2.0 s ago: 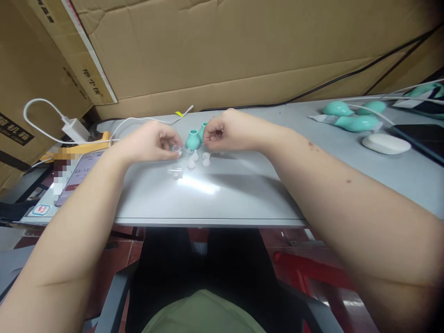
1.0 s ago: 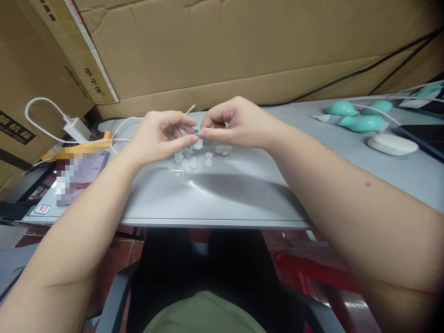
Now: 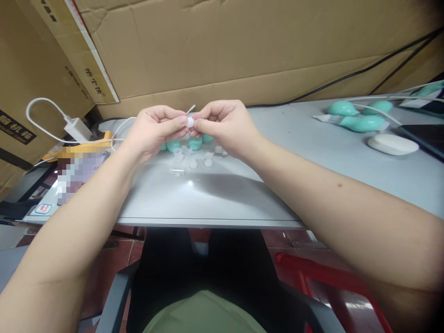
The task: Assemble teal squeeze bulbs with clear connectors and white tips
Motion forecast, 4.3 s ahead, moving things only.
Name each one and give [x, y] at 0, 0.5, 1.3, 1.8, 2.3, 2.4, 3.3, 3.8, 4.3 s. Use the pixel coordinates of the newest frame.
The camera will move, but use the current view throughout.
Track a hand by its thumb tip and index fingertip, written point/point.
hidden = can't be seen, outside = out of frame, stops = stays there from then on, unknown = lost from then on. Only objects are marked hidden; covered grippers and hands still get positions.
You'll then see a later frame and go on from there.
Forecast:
white cone tip: [190, 122] [189, 118] [189, 115] [188, 114] [179, 132] [177, 135] [164, 161] stops
left hand: [194, 118]/[181, 121] [189, 114]/[179, 116] [190, 104]/[179, 116] [188, 105]/[177, 116] [181, 136]/[173, 136] [173, 146]/[168, 147] [176, 137]/[174, 139] [180, 141]/[176, 143] [186, 135]/[185, 137]
right hand: [179, 124]/[195, 124] [182, 119]/[193, 119] [182, 115]/[194, 114] [177, 111]/[194, 116] [202, 143]/[199, 143] [208, 148]/[202, 154] [199, 148]/[196, 155] [197, 152]/[189, 155] [190, 153]/[192, 156]

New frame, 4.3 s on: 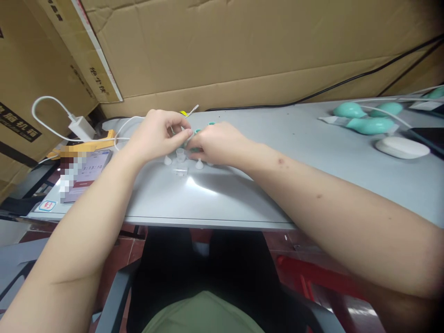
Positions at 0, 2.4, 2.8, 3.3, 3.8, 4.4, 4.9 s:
left hand: [190, 135]/[189, 137] [180, 126]/[170, 140] [197, 126]/[187, 124] [197, 125]/[193, 112] [193, 126]/[194, 114] [200, 124]/[196, 116] [204, 120]/[194, 114]

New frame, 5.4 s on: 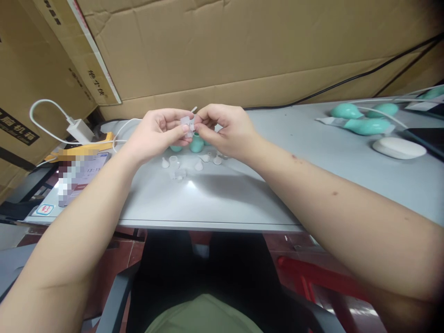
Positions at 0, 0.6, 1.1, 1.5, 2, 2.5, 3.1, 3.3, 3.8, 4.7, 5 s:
right hand: [194, 126]/[197, 131] [194, 127]/[201, 128] [197, 122]/[197, 128] [195, 121]/[200, 127] [195, 125]/[202, 126] [195, 127]/[206, 125] [191, 127]/[196, 127] [194, 123]/[198, 128] [189, 124]/[198, 128] [197, 118]/[191, 128] [199, 116]/[192, 128]

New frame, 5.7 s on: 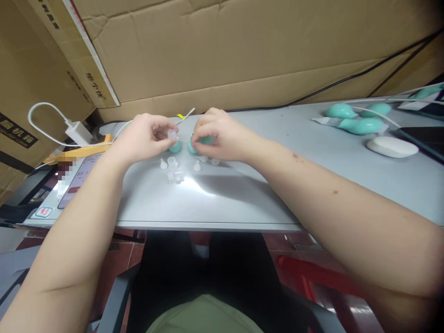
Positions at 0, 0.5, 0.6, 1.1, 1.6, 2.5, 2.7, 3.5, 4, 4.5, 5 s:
white cone tip: [197, 166] [197, 166] [197, 166] [196, 166] [191, 138] [184, 131] [185, 130] [187, 123] [185, 121] [185, 121] [177, 137]
clear plastic connector: [173, 138] [174, 152] [179, 155] [184, 163] stops
left hand: [176, 143]/[177, 138] [169, 160]/[176, 156] [170, 161]/[176, 155] [175, 148]/[180, 146] [196, 148]/[197, 136] [194, 133]/[185, 128] [195, 131]/[186, 125] [195, 125]/[185, 125] [192, 119]/[185, 122] [194, 120]/[181, 121] [184, 143]/[178, 138]
right hand: [194, 142]/[195, 149] [189, 148]/[188, 157] [191, 152]/[191, 158] [197, 161]/[196, 167] [176, 127]/[197, 138] [177, 135]/[185, 137] [178, 133]/[188, 136] [185, 125]/[184, 133] [178, 117]/[188, 128] [173, 120]/[191, 125] [200, 149]/[193, 149]

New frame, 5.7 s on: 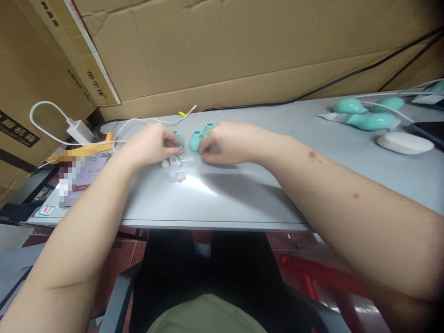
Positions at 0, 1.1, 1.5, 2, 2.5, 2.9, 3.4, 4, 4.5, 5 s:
white cone tip: [204, 157] [193, 127] [195, 126] [192, 118] [189, 116] [191, 117] [191, 120] [192, 119] [193, 128] [189, 144]
left hand: [181, 153]/[178, 153] [205, 131]/[194, 127] [204, 128]/[195, 129] [204, 115]/[189, 122] [199, 110]/[188, 118] [196, 112]/[186, 120] [199, 115]/[186, 122] [203, 117]/[188, 122] [208, 128]/[191, 130] [185, 145]/[189, 143]
right hand: [210, 155]/[206, 161] [186, 133]/[192, 122] [185, 128]/[197, 124] [188, 118]/[193, 117] [181, 114]/[194, 116] [181, 117]/[197, 117] [183, 115]/[196, 116] [182, 116]/[198, 116] [186, 129]/[196, 124] [208, 150]/[205, 154]

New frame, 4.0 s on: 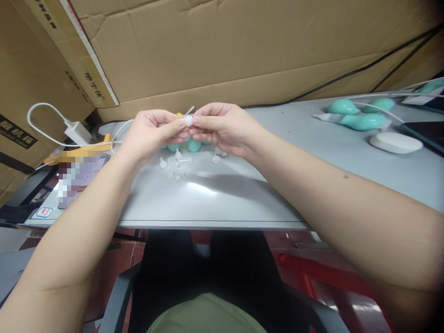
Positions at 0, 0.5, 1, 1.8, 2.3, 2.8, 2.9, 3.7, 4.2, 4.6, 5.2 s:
white cone tip: [189, 120] [190, 129] [187, 144] hidden hidden [192, 156] stops
clear plastic connector: [176, 175] [176, 175] [176, 175] [176, 175] [182, 173] [184, 136] [188, 130] [185, 125] stops
left hand: [199, 118]/[185, 123] [205, 129]/[188, 130] [183, 146]/[186, 144] [180, 148]/[186, 150] [183, 145]/[188, 147] [190, 109]/[186, 125] [196, 116]/[188, 124] [197, 116]/[190, 117] [196, 118]/[190, 122] [202, 120]/[193, 129] [199, 115]/[190, 124]
right hand: [179, 117]/[194, 117] [183, 130]/[192, 125] [205, 150]/[202, 154] [191, 171]/[189, 178] [185, 174]/[191, 176] [185, 143]/[191, 143] [183, 137]/[191, 136] [191, 126]/[195, 131] [188, 127]/[195, 131] [194, 132]/[199, 130] [193, 126]/[197, 132]

